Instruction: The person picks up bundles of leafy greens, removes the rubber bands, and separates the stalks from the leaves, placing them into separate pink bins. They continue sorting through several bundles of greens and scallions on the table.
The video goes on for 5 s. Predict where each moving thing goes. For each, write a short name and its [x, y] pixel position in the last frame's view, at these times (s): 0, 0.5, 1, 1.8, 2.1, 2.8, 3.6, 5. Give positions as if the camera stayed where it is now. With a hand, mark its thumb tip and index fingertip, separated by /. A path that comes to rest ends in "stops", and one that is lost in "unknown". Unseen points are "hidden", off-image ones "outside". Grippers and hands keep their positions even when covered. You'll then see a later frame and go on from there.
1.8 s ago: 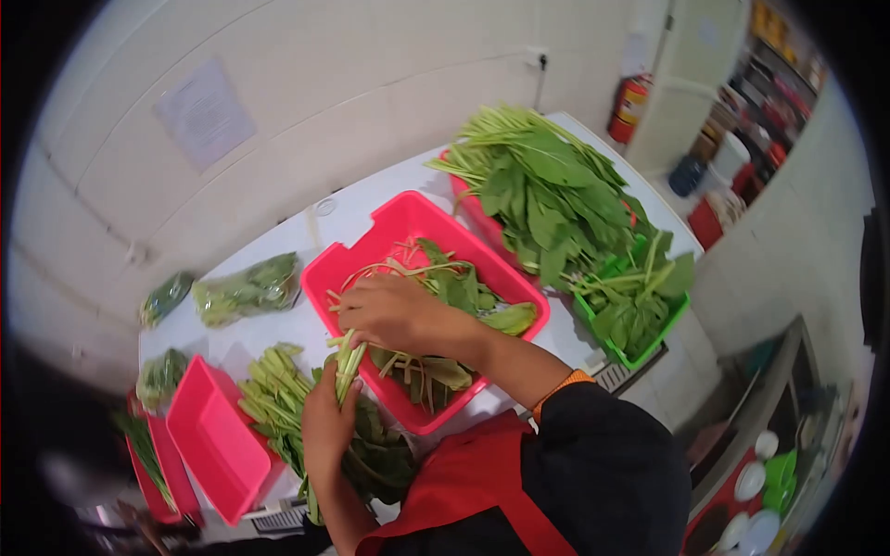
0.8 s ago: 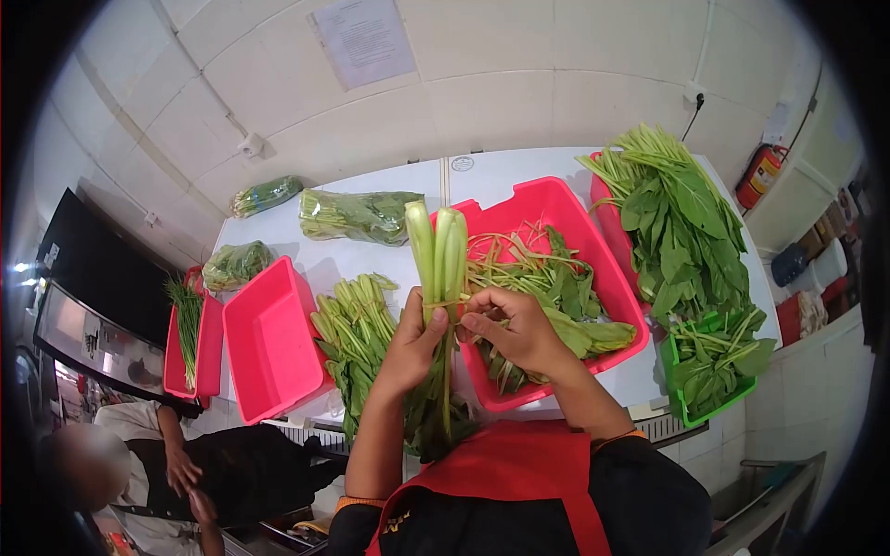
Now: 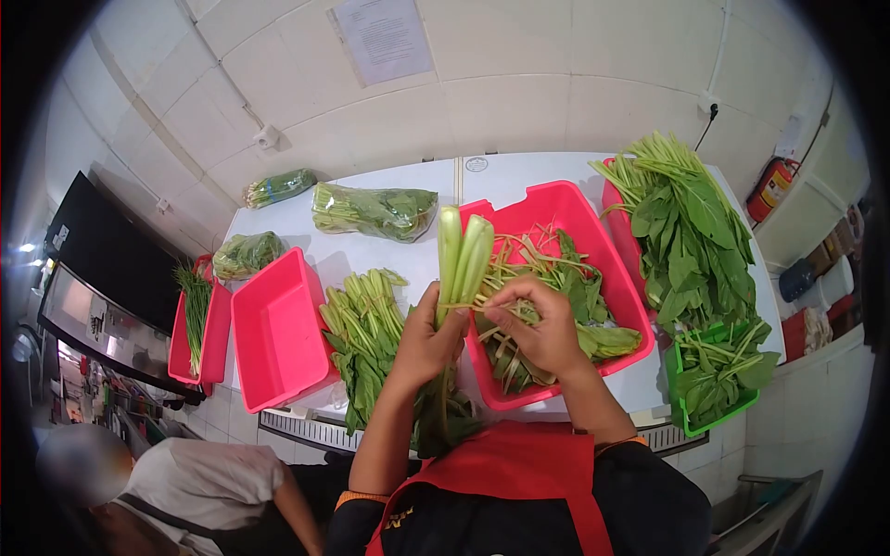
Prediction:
bunch of leafy greens with long thick stalks: [449, 334] [431, 326] [451, 326] [484, 322] [450, 324] [760, 156] [686, 212] [700, 217]
left hand: [463, 307]/[465, 295] [415, 293]/[443, 285] [449, 292]/[461, 269] [473, 299]/[478, 272] [436, 295]/[427, 259] [375, 364]/[361, 344] [348, 363]/[341, 362] [330, 316]/[332, 294]
right hand: [488, 318]/[500, 305] [558, 260]/[564, 248] [483, 284]/[490, 252] [478, 273]/[479, 242] [450, 357]/[475, 256] [734, 110]/[759, 75] [696, 176]/[710, 162] [527, 345]/[520, 339]

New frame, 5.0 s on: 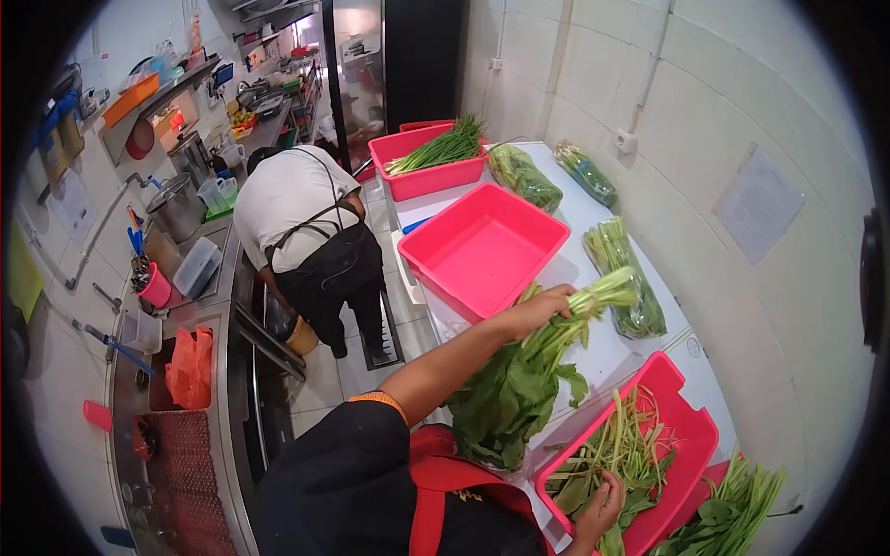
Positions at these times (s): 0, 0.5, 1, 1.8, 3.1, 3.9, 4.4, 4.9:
bunch of leafy greens with broad drooping leaves: [535, 354] [598, 457] [603, 452] [601, 453] [593, 457] [587, 456] [583, 450] [587, 457]
thin tan bundle tie: hidden hidden hidden [654, 424] [653, 428] [654, 432] [667, 434] [674, 431]
left hand: [568, 312]/[582, 302] [657, 435]/[656, 445] [650, 441]/[642, 446] [644, 438]/[647, 424] [645, 439]/[644, 427] [637, 439]/[638, 424] [637, 434]/[633, 418] [639, 448]/[640, 438]
right hand: [607, 485]/[605, 476] [661, 443]/[651, 441] [656, 441]/[666, 437] [651, 435]/[641, 449] [653, 442]/[659, 439] [656, 437]/[660, 438] [679, 436]/[684, 434] [693, 435]/[692, 435]

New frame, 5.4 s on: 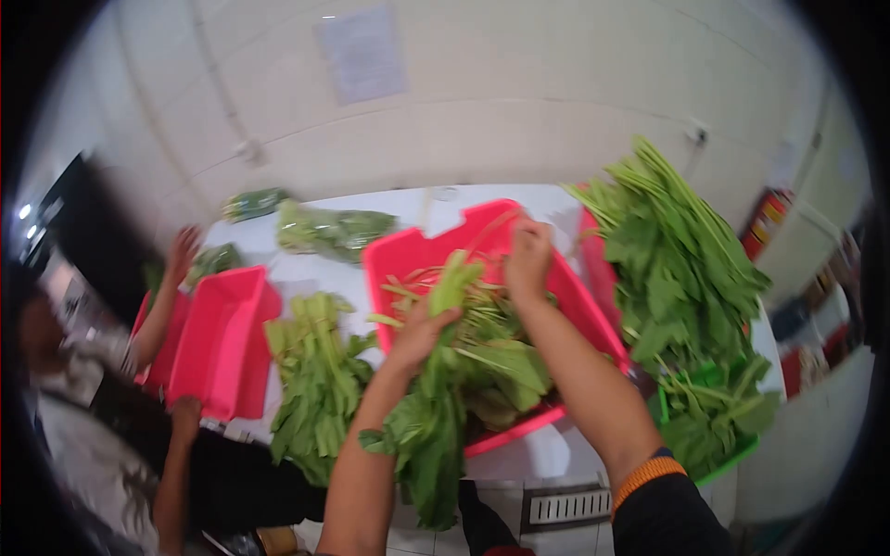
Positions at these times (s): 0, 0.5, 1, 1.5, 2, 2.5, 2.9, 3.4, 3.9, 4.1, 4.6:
bunch of leafy greens with broad drooping leaves: [435, 375] [436, 372] [437, 367] stops
handful of loose leafy stalks: hidden hidden hidden hidden hidden hidden [453, 287] [450, 297] [462, 290] [467, 286] [484, 245]
thin tan bundle tie: [489, 228] [511, 230] [468, 258] hidden hidden hidden hidden hidden hidden hidden hidden
left hand: [457, 311]/[458, 296] [445, 299]/[432, 279] [440, 294]/[435, 278] [443, 295]/[439, 276] [429, 290]/[426, 275] [445, 298]/[432, 276] [442, 300]/[430, 278] [432, 294]/[424, 276] [428, 289]/[415, 279] stops
right hand: [518, 223]/[519, 226] [564, 222]/[561, 221] [466, 248]/[474, 245] [444, 279]/[445, 288] [446, 266]/[440, 262] [451, 262]/[450, 254] [469, 245]/[469, 239] [445, 277]/[450, 275] [472, 239]/[478, 234] [493, 225]/[499, 226] [539, 208]/[539, 213]

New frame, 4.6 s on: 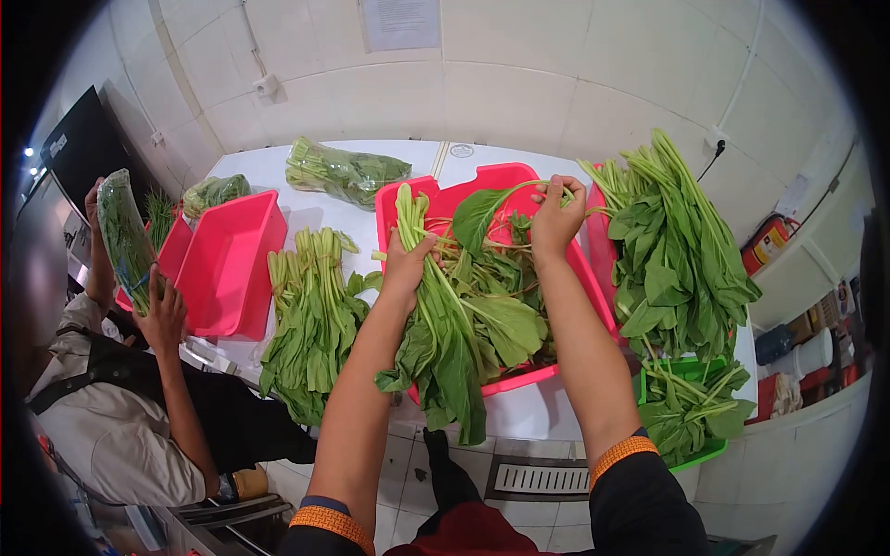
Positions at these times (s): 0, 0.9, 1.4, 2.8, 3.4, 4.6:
handful of loose leafy stalks: [498, 202] [402, 210] [407, 227] [413, 227] [405, 225] [413, 225]
right hand: [556, 176]/[555, 181] [460, 235]/[459, 230] [454, 263]/[462, 244] [450, 283]/[443, 269] [499, 237]/[495, 231] [449, 255]/[442, 242]

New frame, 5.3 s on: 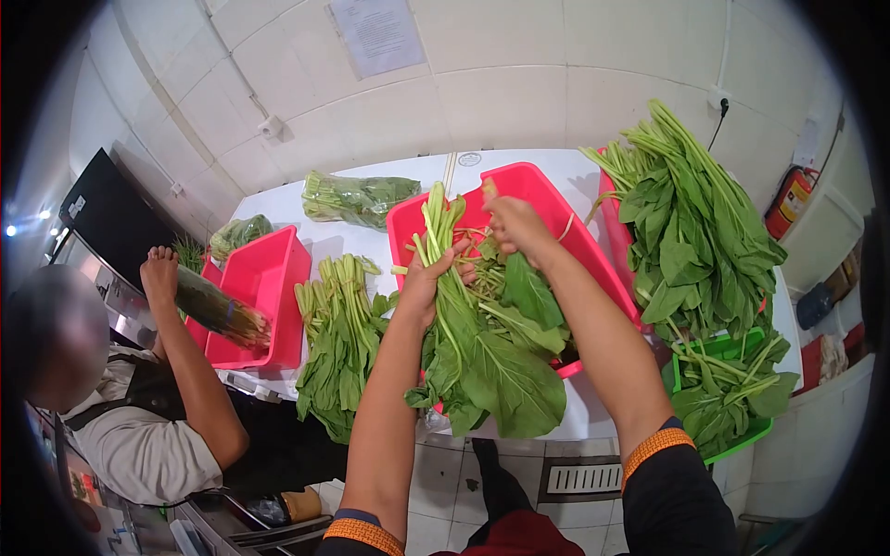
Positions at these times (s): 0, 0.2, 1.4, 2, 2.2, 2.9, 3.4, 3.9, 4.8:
handful of loose leafy stalks: [520, 264] [512, 273] [509, 253] [503, 238] [505, 240] [510, 267] stops
left hand: [450, 249]/[445, 232] [456, 253]/[453, 235] [441, 253]/[451, 246] [437, 251]/[420, 230] [437, 249]/[433, 234] [469, 260]/[461, 238] [460, 254]/[447, 232] [463, 252]/[458, 245] [462, 251]/[450, 240]
right hand: [494, 194]/[492, 208] [460, 226]/[466, 239] [513, 180]/[506, 194] [530, 166]/[524, 168] [546, 162]/[542, 170] [473, 220]/[472, 223] [468, 221]/[469, 225] [462, 227]/[468, 234] [472, 208]/[472, 221]

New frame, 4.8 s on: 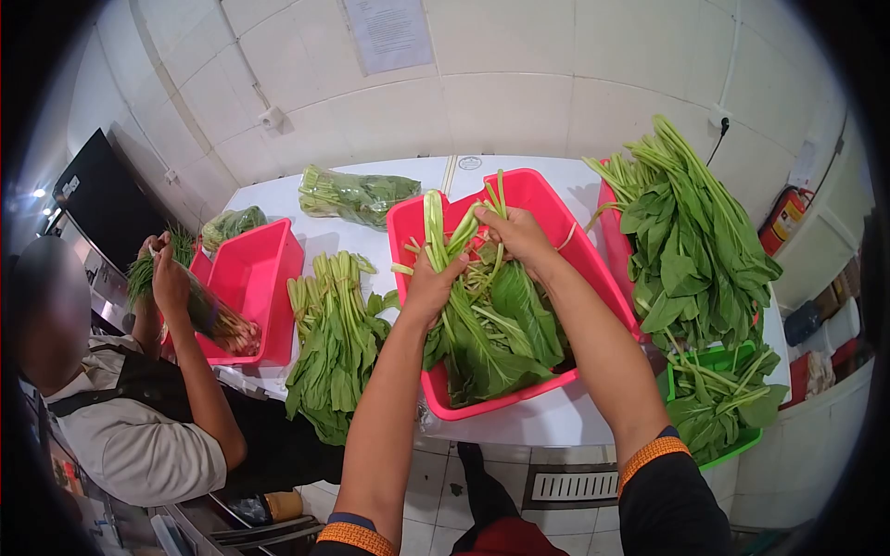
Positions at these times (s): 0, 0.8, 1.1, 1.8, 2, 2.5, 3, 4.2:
bunch of leafy greens with broad drooping leaves: [456, 306] [456, 309] [462, 310] [454, 307] [454, 305] [446, 305] [452, 306] [490, 265]
handful of loose leafy stalks: [513, 271] [533, 265] [531, 272] [520, 278] [513, 282] [519, 253] [777, 251] hidden
left hand: [466, 253]/[454, 242] [468, 255]/[462, 252] [487, 272]/[486, 255] [469, 262]/[466, 250] [473, 257]/[468, 247] [434, 257]/[427, 246] [430, 261]/[440, 252] [517, 222]/[508, 204]
right hand: [479, 211]/[478, 223] [502, 196]/[506, 210] [496, 200]/[501, 208] [500, 216]/[503, 220] [478, 231]/[481, 242] [543, 177]/[528, 187] [856, 198]/[837, 189] [518, 202]/[523, 188]

